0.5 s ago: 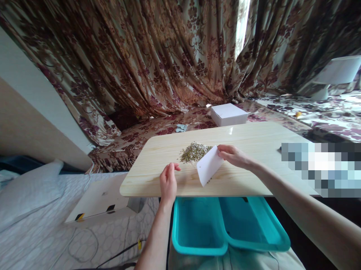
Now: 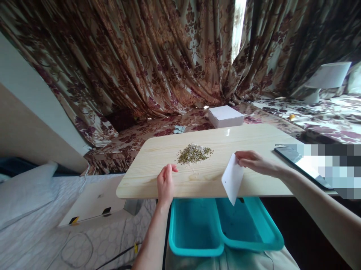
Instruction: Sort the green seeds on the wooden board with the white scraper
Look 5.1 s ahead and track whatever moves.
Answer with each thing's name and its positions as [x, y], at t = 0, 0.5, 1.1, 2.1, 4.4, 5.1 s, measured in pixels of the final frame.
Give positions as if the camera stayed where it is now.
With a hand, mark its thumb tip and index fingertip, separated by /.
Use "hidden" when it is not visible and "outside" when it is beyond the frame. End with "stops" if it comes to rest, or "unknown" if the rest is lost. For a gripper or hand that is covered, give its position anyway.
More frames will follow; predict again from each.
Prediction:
white plastic scraper: [232, 178] [212, 161] [204, 183] [202, 160] [200, 160] [194, 170]
left hand: [169, 164]/[176, 167] [169, 164]/[176, 168] [165, 163]/[163, 159] [166, 165]/[164, 162] unknown
right hand: [238, 162]/[242, 165] [225, 161]/[224, 161] [221, 186]/[219, 186] [216, 161]/[214, 160] [213, 161]/[212, 163] [207, 168]/[205, 169]

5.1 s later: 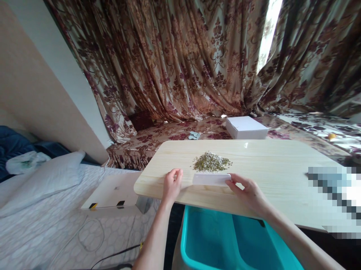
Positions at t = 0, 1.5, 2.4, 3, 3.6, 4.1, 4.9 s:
white plastic scraper: [212, 180] [244, 164] [245, 165] [245, 167] [242, 168] [235, 168] [268, 198]
right hand: [228, 181]/[225, 182] [258, 165]/[254, 164] [260, 167]/[257, 166] [260, 167]/[258, 169] [258, 168]/[253, 167] [250, 167]/[248, 168] [276, 183]/[277, 187]

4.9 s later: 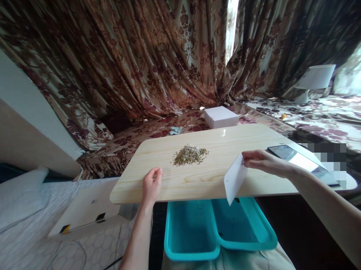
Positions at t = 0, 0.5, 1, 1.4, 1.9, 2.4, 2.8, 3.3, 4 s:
white plastic scraper: [235, 178] [213, 151] [216, 151] [212, 153] [210, 153] [212, 159] [208, 154] [208, 156] [218, 171]
left hand: [161, 168]/[161, 168] [161, 169]/[160, 168] [163, 170]/[161, 167] [167, 170]/[166, 169] [168, 171]/[167, 170] [168, 171]/[168, 171] stops
right hand: [240, 163]/[242, 166] [224, 148]/[224, 149] [227, 149]/[226, 149] [223, 151]/[222, 151] [220, 149]/[220, 150] [223, 152]/[221, 152] [219, 149]/[217, 149] [219, 151]/[216, 151] [230, 161]/[226, 162]

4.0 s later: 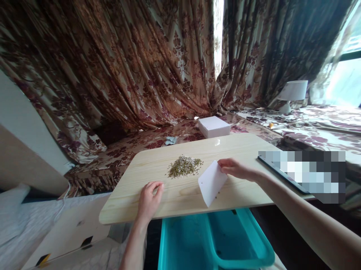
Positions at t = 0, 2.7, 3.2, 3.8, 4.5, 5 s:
white plastic scraper: [212, 182] [206, 164] [203, 162] [207, 163] [207, 165] [198, 168]
left hand: [162, 185]/[163, 185] [163, 182]/[162, 181] outside/[242, 269] outside [163, 182]/[164, 183] [161, 183]/[158, 179]
right hand: [223, 172]/[219, 172] [217, 164]/[216, 163] [212, 159]/[212, 160] [216, 159]/[216, 160] [217, 162]/[217, 163] [208, 164]/[207, 164]

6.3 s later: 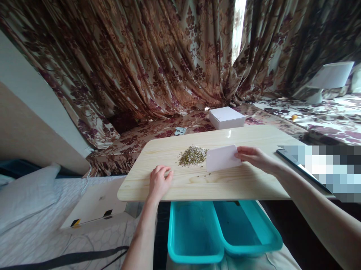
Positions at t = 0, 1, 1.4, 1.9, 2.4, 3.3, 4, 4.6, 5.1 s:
white plastic scraper: [223, 158] [222, 154] [218, 157] [198, 165] [208, 172] [223, 183] [223, 161] [227, 165] [199, 162]
right hand: [234, 155]/[232, 155] [232, 151]/[231, 152] [229, 153]/[229, 154] [209, 160]/[207, 158] [220, 164]/[217, 164] [235, 170]/[231, 171] [235, 157]/[233, 158] [239, 159]/[235, 160] [210, 159]/[209, 159]

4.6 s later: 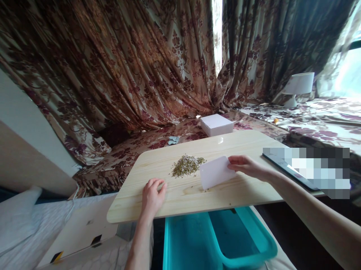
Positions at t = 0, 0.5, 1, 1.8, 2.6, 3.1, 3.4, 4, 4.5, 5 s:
white plastic scraper: [217, 173] [190, 172] [176, 186] [210, 199] [198, 172] [197, 179] [206, 181] [225, 160] [218, 160] [216, 162]
right hand: [227, 166]/[225, 167] [200, 169]/[200, 168] [186, 177]/[186, 176] [220, 185]/[216, 185] [208, 169]/[205, 168] [208, 172]/[205, 172] [217, 173]/[214, 175] [239, 159]/[236, 158] [227, 159]/[227, 158] [228, 162]/[226, 160]

